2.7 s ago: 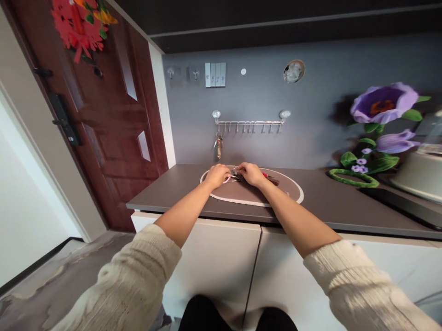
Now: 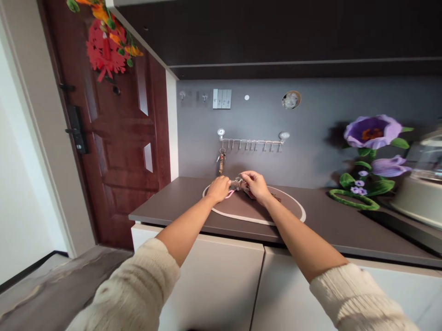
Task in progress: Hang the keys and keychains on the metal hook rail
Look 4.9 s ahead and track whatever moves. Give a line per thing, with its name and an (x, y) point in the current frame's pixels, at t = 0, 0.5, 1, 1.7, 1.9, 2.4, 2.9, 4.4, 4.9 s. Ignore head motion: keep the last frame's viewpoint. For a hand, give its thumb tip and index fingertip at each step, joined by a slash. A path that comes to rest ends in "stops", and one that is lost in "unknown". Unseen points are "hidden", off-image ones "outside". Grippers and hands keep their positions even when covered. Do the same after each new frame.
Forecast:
small ring of silver keys: (238, 182) (241, 182) (234, 157) (228, 153) (229, 154) stops
pink loop keychain with keys: (230, 193) (230, 193) (230, 193) (230, 193) (230, 193) (230, 193) (230, 193) (231, 188) (230, 182)
right hand: (242, 174)/(240, 175) (243, 171)/(242, 172) (236, 150)/(235, 151) (233, 145)/(231, 145) (233, 147)/(231, 147) (235, 152)/(232, 151) (241, 170)/(239, 169) (242, 186)/(239, 186) (236, 185)/(235, 184)

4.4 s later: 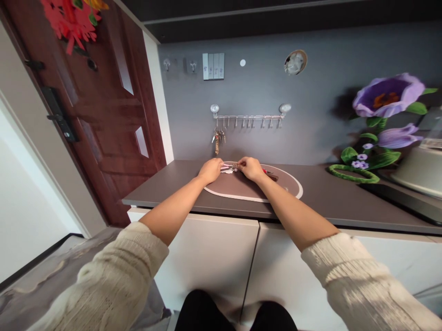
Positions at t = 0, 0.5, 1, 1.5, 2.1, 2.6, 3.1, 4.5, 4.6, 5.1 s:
pink loop keychain with keys: (227, 168) (226, 162) (226, 160) (224, 156) (238, 164) (241, 164) (229, 158) (224, 151) (226, 152) (227, 140)
left hand: (222, 163)/(223, 167) (220, 157)/(223, 162) (221, 154)/(223, 161) (219, 155)/(221, 158) (219, 156)/(220, 162) (220, 158)/(221, 164) (223, 155)/(224, 158) (215, 155)/(220, 157) (219, 158)/(222, 161) (219, 161)/(220, 165)
right hand: (239, 166)/(236, 166) (233, 165)/(232, 164) (235, 159)/(232, 160) (237, 156)/(233, 158) (238, 152)/(237, 156) (240, 153)/(237, 156) (236, 148)/(234, 150) (237, 139)/(238, 142) (237, 137)/(237, 140) (236, 127)/(234, 127)

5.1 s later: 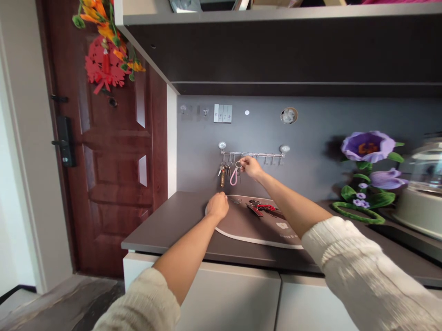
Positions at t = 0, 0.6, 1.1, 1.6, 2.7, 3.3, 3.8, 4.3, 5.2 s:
right hand: (241, 163)/(239, 163) (240, 159)/(235, 158) (239, 163)/(236, 162) (243, 166)/(239, 164) (242, 198)/(238, 195) (241, 201)/(237, 201) (240, 198)/(235, 198) (235, 196)/(230, 193) (233, 193)/(234, 195)

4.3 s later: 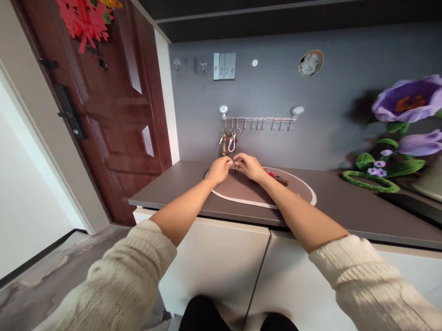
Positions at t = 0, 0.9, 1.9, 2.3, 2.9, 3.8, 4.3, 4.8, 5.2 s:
silver key on a ring: (233, 166) (232, 164) (247, 141) (247, 134) stops
right hand: (236, 163)/(232, 161) (234, 160)/(235, 162) (249, 139)/(249, 140) (251, 129)/(249, 129) (249, 131)/(247, 131) (247, 140)/(246, 138) (246, 143)/(247, 139) (247, 145)/(247, 142) (242, 163)/(242, 164)

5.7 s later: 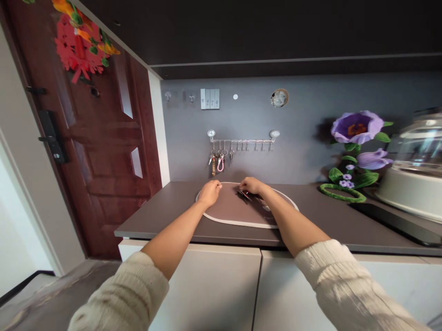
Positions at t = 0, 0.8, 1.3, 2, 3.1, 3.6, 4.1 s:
black-headed key: (241, 190) (243, 190) (241, 185) (239, 178) (241, 155) (239, 153) (238, 157)
left hand: (220, 186)/(222, 188) (223, 184)/(225, 185) (237, 176)/(238, 177) (237, 175)/(238, 176) (233, 178)/(236, 179) stops
right hand: (241, 190)/(241, 193) (244, 186)/(244, 187) (241, 179)/(242, 181) (239, 174)/(241, 174) (243, 151)/(243, 152) (241, 149)/(240, 151) (241, 153)/(241, 154)

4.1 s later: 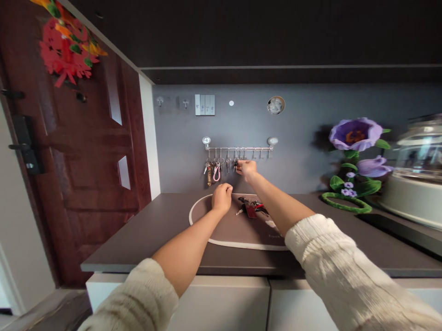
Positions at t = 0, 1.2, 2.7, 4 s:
black-headed key: (241, 200) (242, 200) (241, 189) (242, 163)
right hand: (238, 161)/(238, 162) (243, 199)/(245, 199) (241, 181)/(243, 183) (245, 155)/(243, 157)

